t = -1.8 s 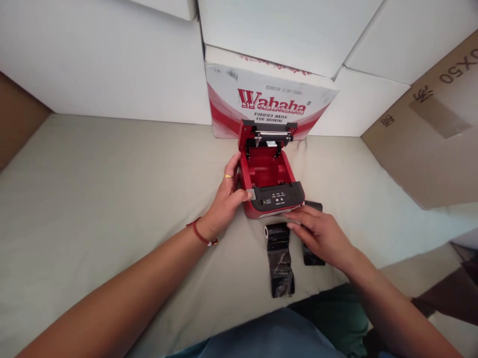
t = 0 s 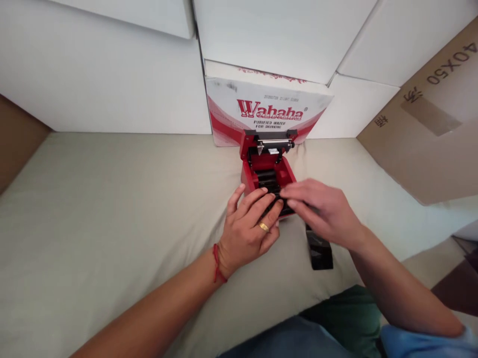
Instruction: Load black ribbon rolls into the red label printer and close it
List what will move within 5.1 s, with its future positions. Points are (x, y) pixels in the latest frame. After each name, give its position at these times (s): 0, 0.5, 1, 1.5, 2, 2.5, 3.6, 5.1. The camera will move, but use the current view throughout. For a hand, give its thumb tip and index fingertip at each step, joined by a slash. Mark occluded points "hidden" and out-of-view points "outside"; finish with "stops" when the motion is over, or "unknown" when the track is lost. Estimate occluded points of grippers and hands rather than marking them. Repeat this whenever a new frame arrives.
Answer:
red label printer with black lid: (267, 175) (272, 175) (271, 174) (273, 179) stops
black ribbon roll: (269, 185) (275, 188) (274, 188) (280, 199) (277, 202) (281, 202) (280, 187) (279, 272)
left hand: (272, 216)/(284, 203) (269, 220)/(293, 209) (273, 220)/(298, 211) (271, 219)/(288, 214) (272, 222)/(297, 213) (255, 201)/(241, 164) (259, 199)/(245, 162) (258, 197)/(246, 161)
right hand: (287, 200)/(274, 196) (302, 216)/(287, 214) (312, 153)/(295, 143) (290, 164)/(276, 164) (289, 188)/(277, 182) (300, 216)/(288, 207) (274, 180)/(266, 176) unknown

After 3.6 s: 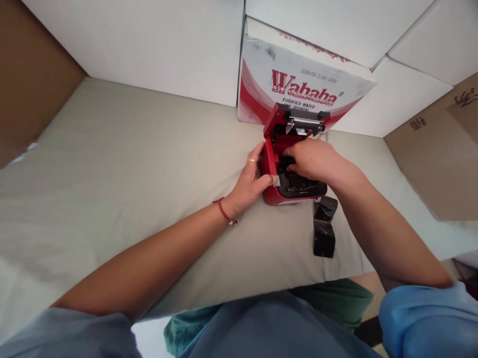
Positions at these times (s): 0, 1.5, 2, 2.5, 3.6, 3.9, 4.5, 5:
black ribbon roll: (324, 225) hidden (294, 167) (292, 170) (292, 171) (292, 172) (295, 186) (291, 181)
black ribbon roll: (294, 174) (281, 250) stops

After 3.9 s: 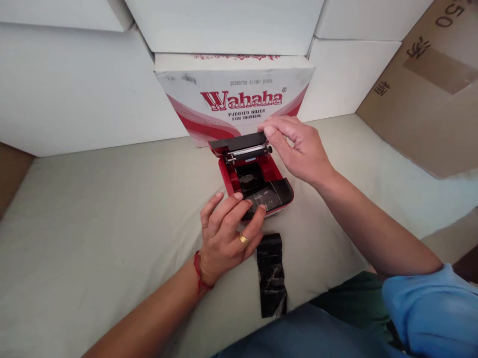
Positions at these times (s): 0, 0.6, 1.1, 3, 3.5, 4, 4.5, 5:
black ribbon roll: (255, 186) (264, 199) (255, 196) (298, 205) (316, 243) stops
black ribbon roll: (272, 272) (272, 272) (272, 272) (272, 272) (272, 272) (267, 232) (259, 185) (248, 186)
left hand: (253, 217)/(264, 209) (252, 220)/(267, 208) (219, 196)/(230, 172) unknown
right hand: (260, 127)/(251, 134) (279, 180)/(264, 178) (277, 186)/(262, 182) (305, 196)/(291, 180) (284, 227)/(276, 227) (276, 223)/(260, 213) (250, 172)/(246, 167) (247, 152)/(252, 165)

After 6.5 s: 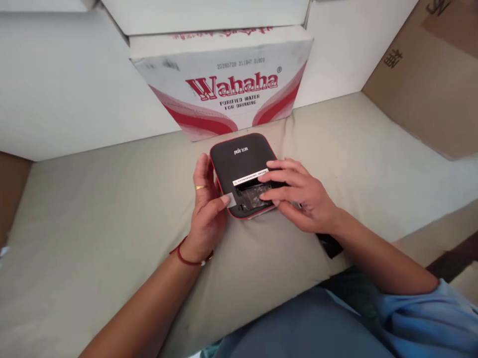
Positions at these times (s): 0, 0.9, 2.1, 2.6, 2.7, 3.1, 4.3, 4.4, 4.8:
red label printer with black lid: (245, 175) (249, 170) (253, 167) (258, 169) (259, 168) (256, 169) (250, 163) stops
black ribbon roll: (330, 245) (330, 245) (330, 245) (322, 224) (323, 228) (258, 189) (240, 179) (237, 181) (243, 180)
black ribbon roll: (255, 195) (250, 178) (277, 251) (283, 254) stops
left hand: (232, 197)/(208, 153) (236, 198)/(212, 147) (235, 196)/(215, 148) (236, 196)/(218, 149) (236, 194)/(218, 149) (236, 188)/(213, 152) (256, 215)/(263, 203) (258, 215)/(264, 204) (259, 215)/(269, 203)
right hand: (277, 196)/(262, 200) (252, 160)/(247, 164) (273, 243)/(263, 231) (314, 203)/(300, 197) (319, 209)/(306, 204) (265, 166)/(255, 161) (248, 161)/(245, 171) (244, 145)/(239, 153) (242, 98)/(240, 105)

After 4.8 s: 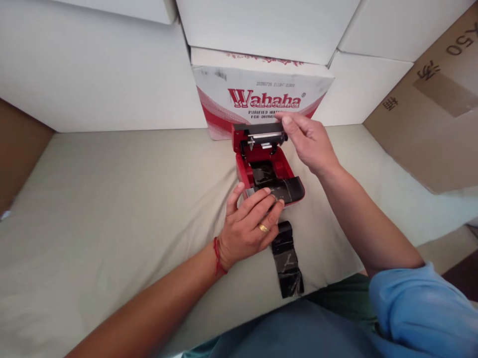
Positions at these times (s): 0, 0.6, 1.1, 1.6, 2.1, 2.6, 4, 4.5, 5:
red label printer with black lid: (266, 169) (265, 172) (269, 177) (268, 179) (269, 178) (268, 177) (269, 173) stops
black ribbon roll: (267, 180) (278, 191) (272, 192) (272, 192) (274, 197) (274, 196) (331, 224) (314, 229) (314, 229)
black ribbon roll: (286, 257) (286, 257) (286, 257) (286, 257) (286, 257) (286, 257) (286, 257) (281, 255) (280, 193)
left hand: (272, 216)/(285, 205) (269, 215)/(283, 204) (241, 196)/(259, 183) (250, 194)/(258, 187) (250, 195)/(233, 147) (253, 192)/(238, 150) (255, 189)/(242, 152) stops
right hand: (280, 115)/(269, 119) (292, 178)/(275, 172) (294, 181)/(276, 173) (289, 190)/(273, 183) (295, 215)/(279, 204) (293, 212)/(277, 204) (326, 206)/(327, 199) (283, 233)/(274, 226) (297, 182)/(280, 171)

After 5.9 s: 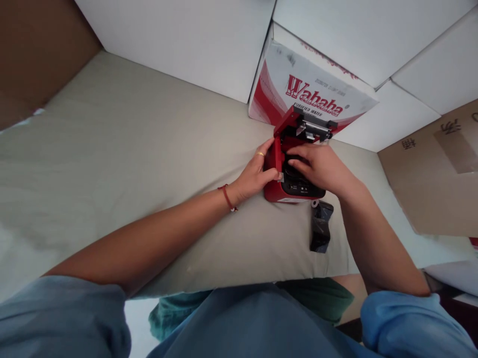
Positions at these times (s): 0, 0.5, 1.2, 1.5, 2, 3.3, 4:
black ribbon roll: (294, 169) (297, 173) (299, 171) (298, 173) (301, 184) stops
left hand: (279, 176)/(281, 138) (278, 175)/(279, 139) (291, 203)/(310, 196) (290, 202)/(310, 197) (291, 200)/(309, 198) (277, 167)/(284, 170) (283, 177)/(278, 130)
right hand: (292, 161)/(283, 158) (307, 211)/(294, 196) (355, 167)/(337, 153) (333, 118)/(315, 107) (315, 174)/(303, 164) (311, 180)/(300, 170) (305, 206)/(302, 186)

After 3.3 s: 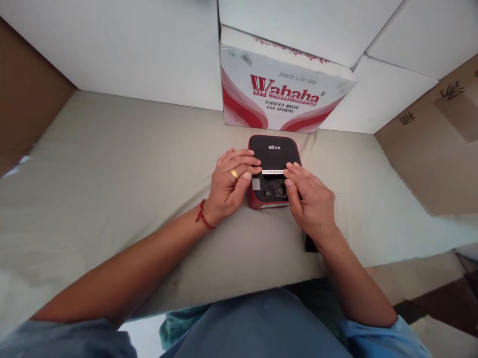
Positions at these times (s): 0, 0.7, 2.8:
black ribbon roll: (276, 187) (277, 186) (308, 208)
left hand: (249, 173)/(260, 174) (259, 182)/(248, 134) (256, 179)/(254, 140)
right hand: (289, 180)/(278, 171) (287, 208)/(278, 188) (321, 196)/(315, 195)

